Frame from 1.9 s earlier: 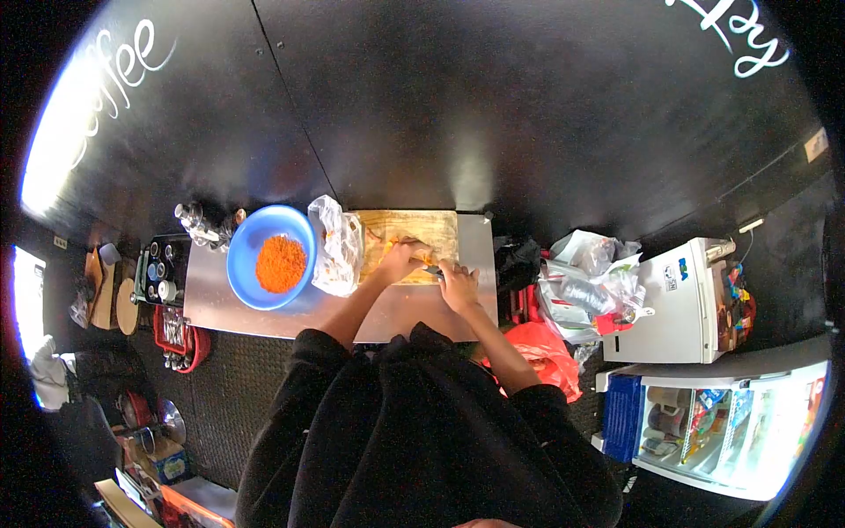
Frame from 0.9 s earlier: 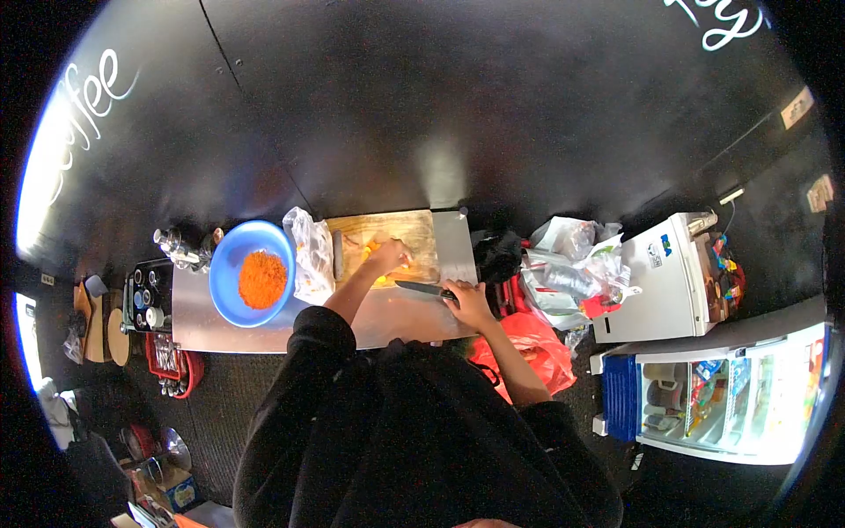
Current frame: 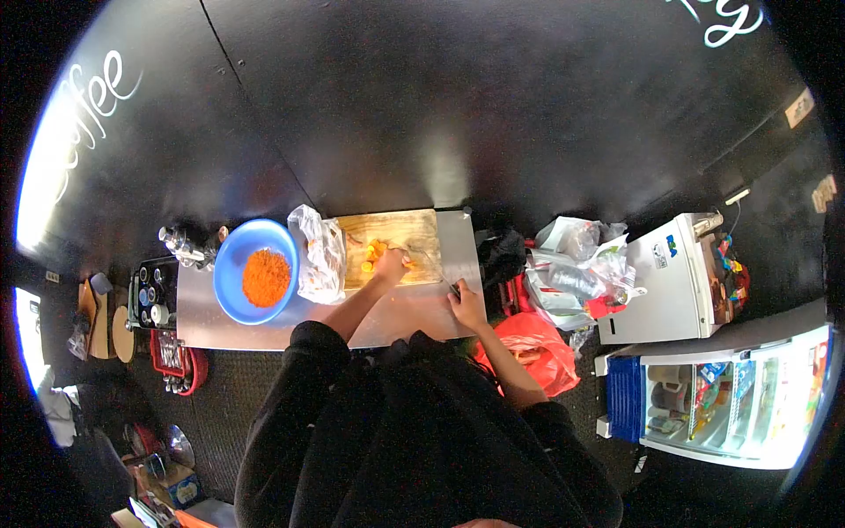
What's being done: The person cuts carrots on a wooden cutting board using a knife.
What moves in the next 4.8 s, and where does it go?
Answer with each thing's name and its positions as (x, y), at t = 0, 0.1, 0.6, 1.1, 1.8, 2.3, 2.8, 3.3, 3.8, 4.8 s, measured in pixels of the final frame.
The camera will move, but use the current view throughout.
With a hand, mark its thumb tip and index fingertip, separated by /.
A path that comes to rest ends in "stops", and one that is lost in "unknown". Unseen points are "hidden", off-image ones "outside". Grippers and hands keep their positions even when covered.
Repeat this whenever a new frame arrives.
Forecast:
black-handled kitchen knife: (445, 281) (440, 280) (425, 279) (420, 277) (415, 273) (413, 267) (411, 269) (411, 272) (409, 273) (407, 265)
right hand: (449, 293)/(457, 286) (445, 294)/(452, 288) (427, 296)/(435, 285) (425, 293)/(433, 284) (422, 293)/(424, 282) (417, 280)/(422, 268) (417, 283)/(420, 270) (416, 290)/(417, 275) (416, 289)/(414, 272) (414, 276)/(414, 265)

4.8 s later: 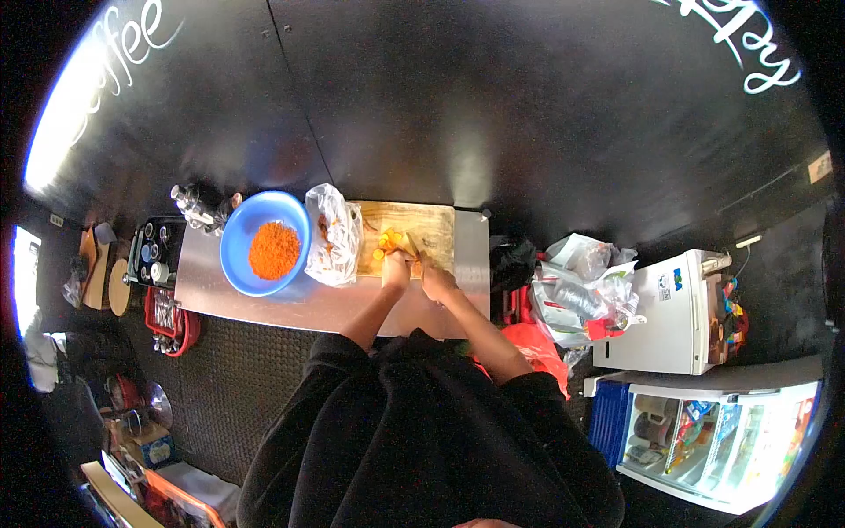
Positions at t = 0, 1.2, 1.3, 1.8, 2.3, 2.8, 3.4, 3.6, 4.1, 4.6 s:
black-handled kitchen knife: (420, 259) (416, 264) (416, 263) (417, 262) (415, 264) (413, 267) (421, 262) (432, 261) (423, 277) (394, 262)
bunch of cut carrot sticks: (415, 268) (417, 266) (417, 266) (414, 267) (412, 267) (413, 267) (411, 263) (411, 263) (414, 261) (372, 246)
left hand: (409, 262)/(410, 260) (411, 263)/(410, 260) (410, 262)/(409, 261) (404, 267)/(404, 267) (404, 262)/(404, 262) (405, 265)/(404, 265) (398, 269)/(398, 265) (403, 263)/(405, 257) (414, 262)/(418, 251) (383, 244)/(379, 236)
right hand: (426, 271)/(427, 260) (422, 282)/(426, 270) (420, 278)/(426, 265) (423, 275)/(426, 263) (420, 279)/(425, 267) (417, 282)/(421, 271) (425, 276)/(432, 268) (436, 274)/(443, 265) (420, 284)/(426, 273) (393, 272)/(393, 265)

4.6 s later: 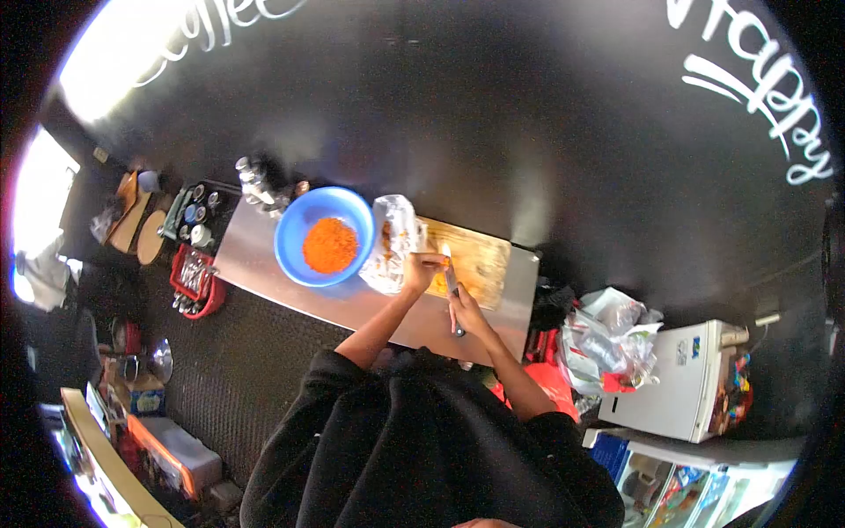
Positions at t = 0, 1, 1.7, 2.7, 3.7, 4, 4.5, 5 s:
black-handled kitchen knife: (452, 284) (318, 245) (329, 244) (362, 253) (484, 301) (471, 302) (466, 290) (343, 250)
bunch of cut carrot sticks: (440, 265) (297, 239) hidden hidden hidden hidden hidden hidden
left hand: (445, 265)/(443, 257) (322, 235)/(308, 225) (305, 238)/(307, 240) (324, 236)/(322, 236) (463, 294)/(470, 275) (461, 284)/(463, 279) (458, 268)/(461, 264) (319, 233)/(320, 230)
right hand: (449, 293)/(449, 287) (320, 251)/(324, 258) (346, 260)/(346, 242) (377, 273)/(380, 257) (484, 313)/(489, 312) (471, 311)/(474, 311) (466, 298)/(466, 299) (345, 263)/(350, 266)

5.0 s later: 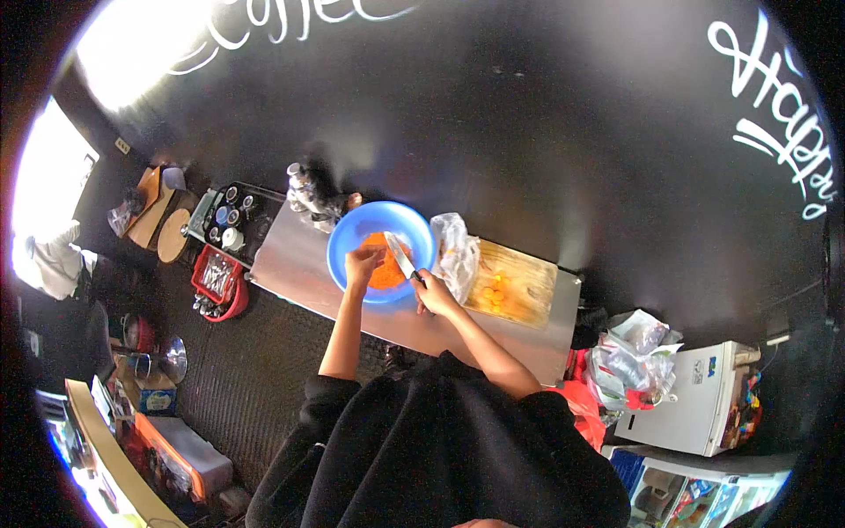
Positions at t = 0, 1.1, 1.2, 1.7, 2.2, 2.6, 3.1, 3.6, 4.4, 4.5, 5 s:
black-handled kitchen knife: (409, 268) (393, 277) (393, 276) (399, 283) (469, 299) (507, 309) (546, 318) (534, 317) (530, 311) stops
stack of carrot slices: hidden hidden hidden hidden hidden hidden (496, 293) (519, 308) stops
left hand: (383, 249)/(382, 246) (370, 253)/(367, 250) (370, 250)/(368, 253) (384, 251)/(368, 240) (402, 248)/(407, 238) (494, 296)/(503, 287) (498, 296)/(500, 285) (523, 313)/(523, 310) (515, 321)/(524, 313) stops
right hand: (411, 281)/(415, 284) (393, 288)/(393, 295) (395, 289)/(394, 296) (406, 294)/(402, 302) (472, 309)/(468, 317) unknown

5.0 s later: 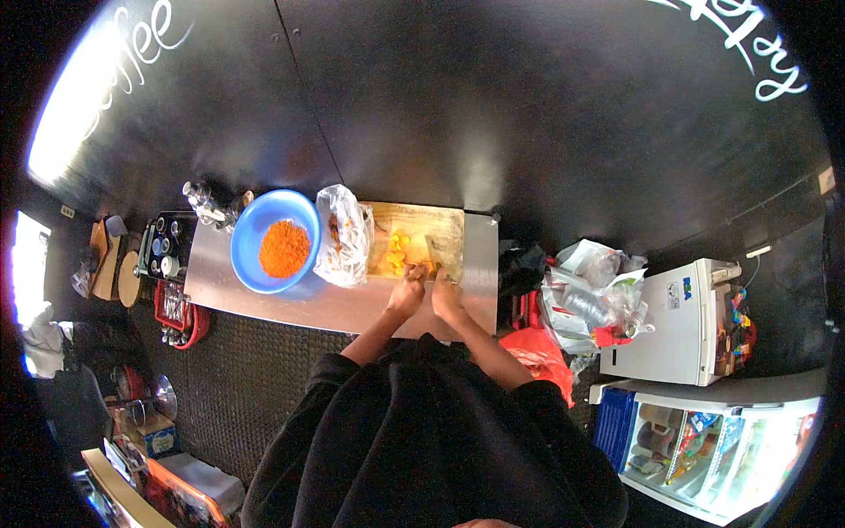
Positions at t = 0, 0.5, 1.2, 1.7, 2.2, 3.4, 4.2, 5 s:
black-handled kitchen knife: (434, 267) (434, 269) (431, 270) (427, 266) (426, 262) (436, 271) (437, 280) (469, 288)
left hand: (418, 284)/(426, 269) (419, 287)/(427, 269) (420, 292)/(426, 270) (422, 294)/(426, 272) (418, 293)/(425, 272) (408, 268)/(414, 259) (434, 267)/(437, 262) (428, 266)/(440, 267)
right hand: (437, 286)/(443, 273) (436, 288)/(443, 275) (433, 288)/(439, 275) (426, 280)/(434, 272) (427, 276)/(434, 268) (442, 284)/(443, 266) (457, 286)/(454, 271) (483, 306)/(488, 298)

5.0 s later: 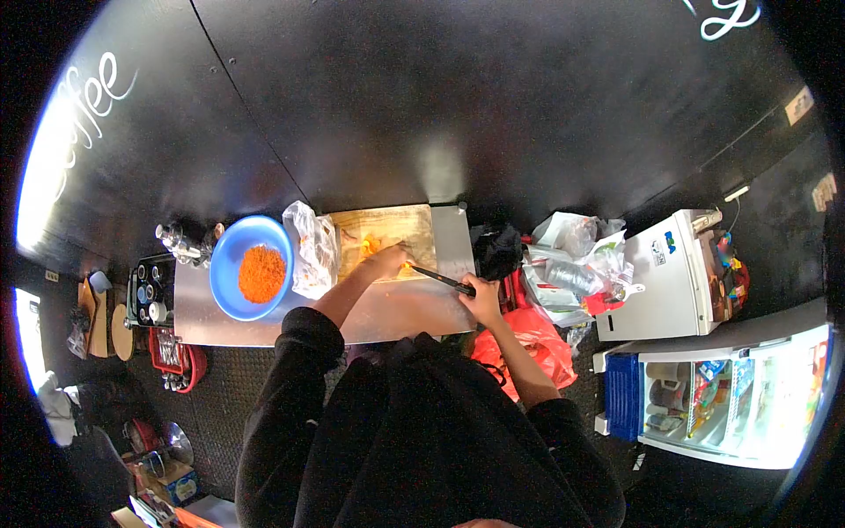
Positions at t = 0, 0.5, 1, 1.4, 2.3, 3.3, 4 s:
black-handled kitchen knife: (445, 280) (442, 275) (441, 274) (445, 277) (433, 274) (430, 274) (421, 270)
left hand: (402, 266)/(413, 264) (398, 265)/(401, 258) (401, 270)/(403, 254) (403, 256)/(404, 242) (400, 259)/(403, 254) (405, 267)/(412, 254) (402, 267)/(402, 261)
right hand: (462, 295)/(466, 286) (460, 293)/(465, 284) (459, 287)/(464, 283) (458, 295)/(464, 287) (444, 288)/(450, 285) (432, 288)/(439, 280) (425, 289)/(434, 278)

